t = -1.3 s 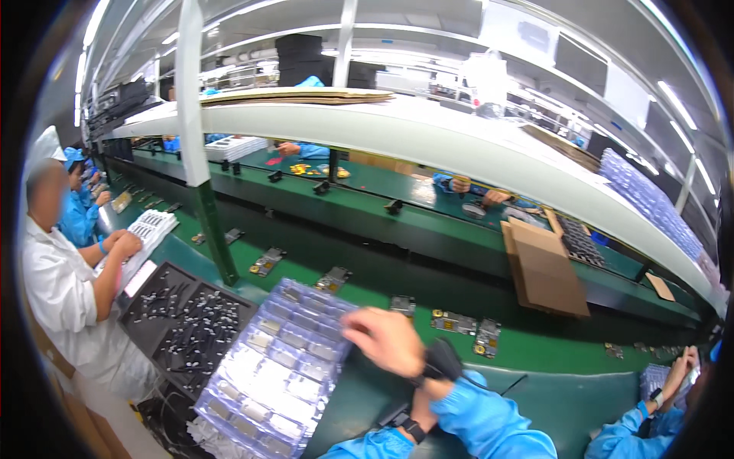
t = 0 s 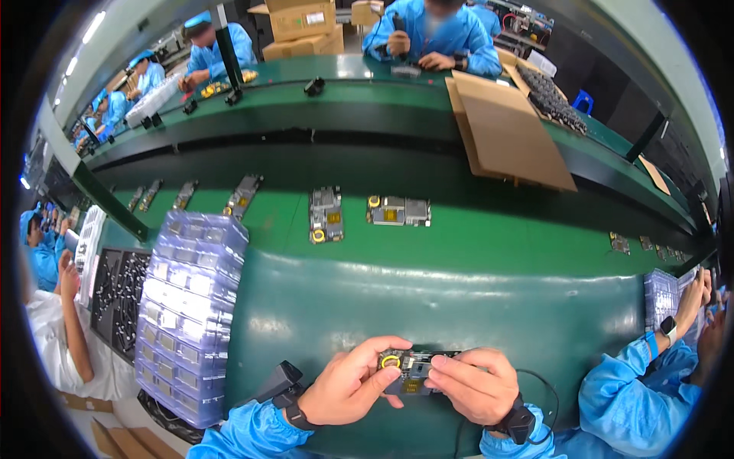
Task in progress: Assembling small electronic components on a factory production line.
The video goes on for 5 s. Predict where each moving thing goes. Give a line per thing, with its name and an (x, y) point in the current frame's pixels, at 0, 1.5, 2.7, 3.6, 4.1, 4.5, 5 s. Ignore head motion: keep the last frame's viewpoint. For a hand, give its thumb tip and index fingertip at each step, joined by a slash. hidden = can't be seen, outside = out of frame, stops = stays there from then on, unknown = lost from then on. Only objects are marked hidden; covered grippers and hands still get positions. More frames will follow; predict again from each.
circuit board with yellow ring: (415, 372) (410, 375) (404, 383) (401, 380) (405, 380) (405, 372) (407, 371)
small metal shield cover: (422, 367) (415, 373) (410, 381) (406, 379) (404, 378) (403, 366) (404, 365)
left hand: (393, 369)/(402, 341) (398, 384)/(406, 354) (395, 380)/(393, 365) (394, 383)/(389, 365) (395, 382)/(396, 361) (394, 368)/(396, 340) (395, 368)/(399, 329)
right hand: (435, 380)/(436, 373) (433, 388)/(425, 379) (416, 403)/(415, 389) (416, 391)/(418, 378) (418, 384)/(419, 369) (414, 380)/(412, 363) (416, 371)/(415, 359)

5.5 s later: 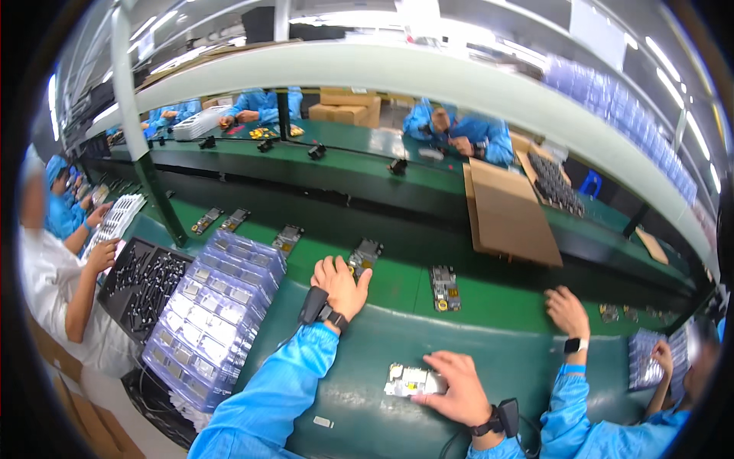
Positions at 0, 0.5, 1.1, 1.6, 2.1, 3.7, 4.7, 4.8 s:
circuit board with yellow ring: (414, 381) (395, 323) (418, 280) stops
circuit board with yellow ring: (365, 256) (348, 284) (349, 315) (360, 316) (360, 316) (384, 384) stops
small metal shield cover: (414, 375) (398, 316) (418, 274) stops
left hand: (368, 277)/(344, 263) (335, 294)/(328, 284) (353, 318)/(341, 308) (352, 315)/(343, 307) (346, 316)/(338, 308) (371, 396)/(375, 377) stops
right hand: (419, 397)/(428, 363) (404, 339)/(407, 315) (221, 311)/(218, 303) (216, 326)/(219, 323) (213, 321)/(217, 320) (393, 408)/(391, 397) stops

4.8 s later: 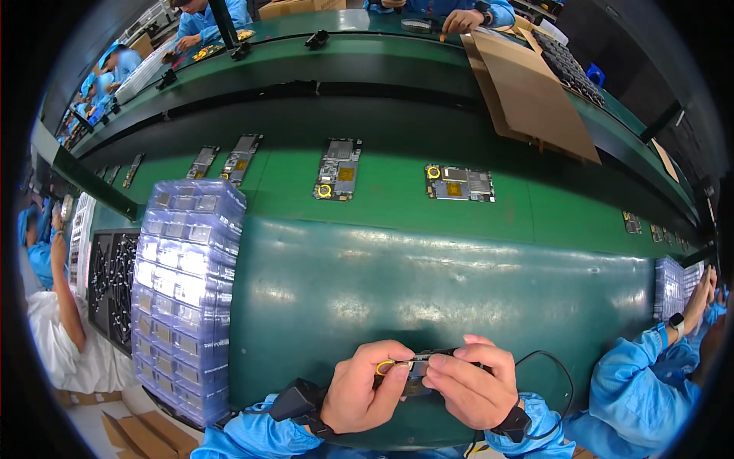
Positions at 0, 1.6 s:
circuit board with yellow ring: (420, 373) (418, 355)
small metal shield cover: (421, 368) (415, 350)
left hand: (404, 370)/(402, 350) (404, 351)/(405, 323)
right hand: (432, 378)/(430, 372) (421, 358)/(422, 338)

